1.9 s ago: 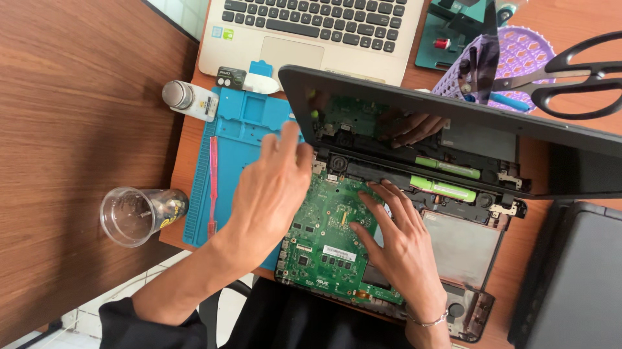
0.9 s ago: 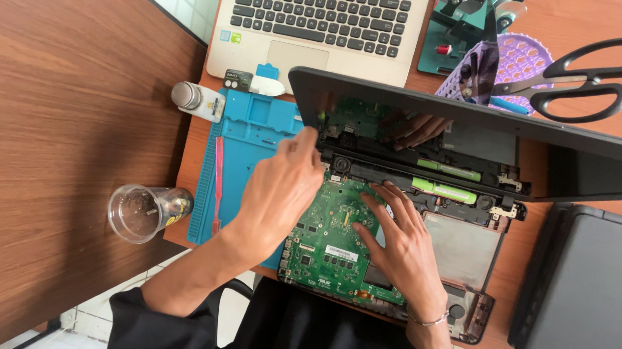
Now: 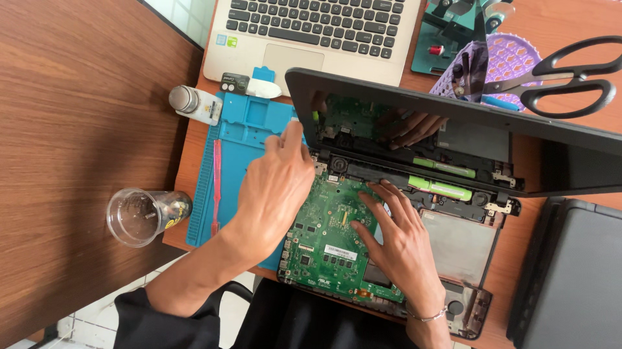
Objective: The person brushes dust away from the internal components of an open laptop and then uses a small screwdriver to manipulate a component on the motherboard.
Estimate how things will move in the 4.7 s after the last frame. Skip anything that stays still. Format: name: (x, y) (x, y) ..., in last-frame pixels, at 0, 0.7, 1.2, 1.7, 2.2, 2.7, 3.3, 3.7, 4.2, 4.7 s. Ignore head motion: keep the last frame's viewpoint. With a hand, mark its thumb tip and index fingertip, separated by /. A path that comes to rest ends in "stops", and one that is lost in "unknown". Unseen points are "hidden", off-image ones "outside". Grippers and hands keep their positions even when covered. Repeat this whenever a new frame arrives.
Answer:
left hand: (289, 163)/(288, 156) (294, 167)/(295, 160) (289, 160)/(287, 156) (298, 162)/(297, 154) (302, 162)/(302, 154) (298, 162)/(294, 158) (295, 160)/(292, 156) (288, 162)/(287, 156) (292, 161)/(290, 156) (300, 160)/(299, 152)

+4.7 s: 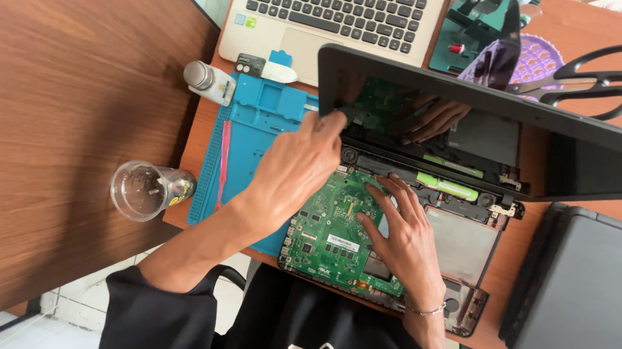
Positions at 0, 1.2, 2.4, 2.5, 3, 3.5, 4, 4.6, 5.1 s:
left hand: (312, 146)/(312, 137) (306, 151)/(305, 146) (309, 151)/(317, 139) (309, 149)/(316, 139) (310, 150)/(314, 141) (310, 154)/(317, 140) (303, 155)/(311, 143) (309, 152)/(313, 144) (313, 153)/(320, 142)

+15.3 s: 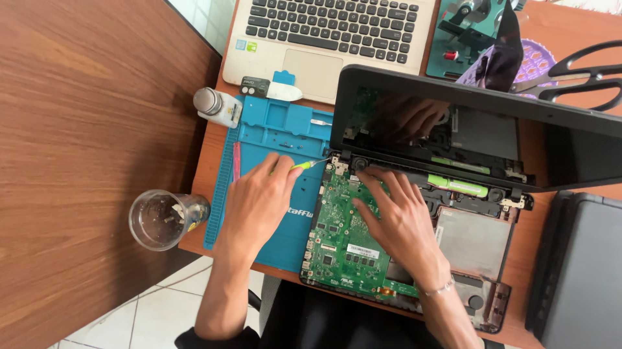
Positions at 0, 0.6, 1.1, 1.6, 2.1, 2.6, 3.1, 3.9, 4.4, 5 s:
small green-handled screwdriver: (305, 166) (272, 185) (256, 192) (246, 193) (245, 192) (267, 199) (272, 200) (289, 178) (312, 160) (321, 158)
left hand: (299, 171)/(286, 173) (263, 191)/(258, 191) (248, 198)/(244, 199) (238, 200)/(234, 203) (238, 200)/(234, 202) (255, 204)/(252, 203) (261, 204)/(257, 204) (282, 181)/(275, 178) (305, 163)/(297, 163) (317, 164)/(310, 160)
right hand: (356, 201)/(362, 173) (315, 186)/(312, 166) (302, 175)/(303, 170) (303, 176)/(302, 168) (305, 176)/(301, 160) (302, 194)/(299, 177) (307, 192)/(305, 181) (350, 196)/(353, 171) (351, 203)/(349, 173) (349, 202)/(347, 171)

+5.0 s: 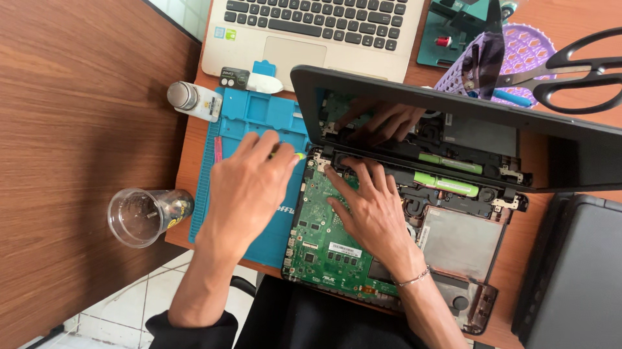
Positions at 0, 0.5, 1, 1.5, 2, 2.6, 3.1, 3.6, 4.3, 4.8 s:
left hand: (294, 162)/(287, 158) (294, 168)/(297, 152) (296, 168)/(299, 150) (306, 163)/(292, 160) (302, 167)/(302, 154) (304, 166)/(296, 157) (296, 168)/(293, 161) (307, 165)/(294, 160) (294, 167)/(291, 160) (291, 167)/(290, 161)

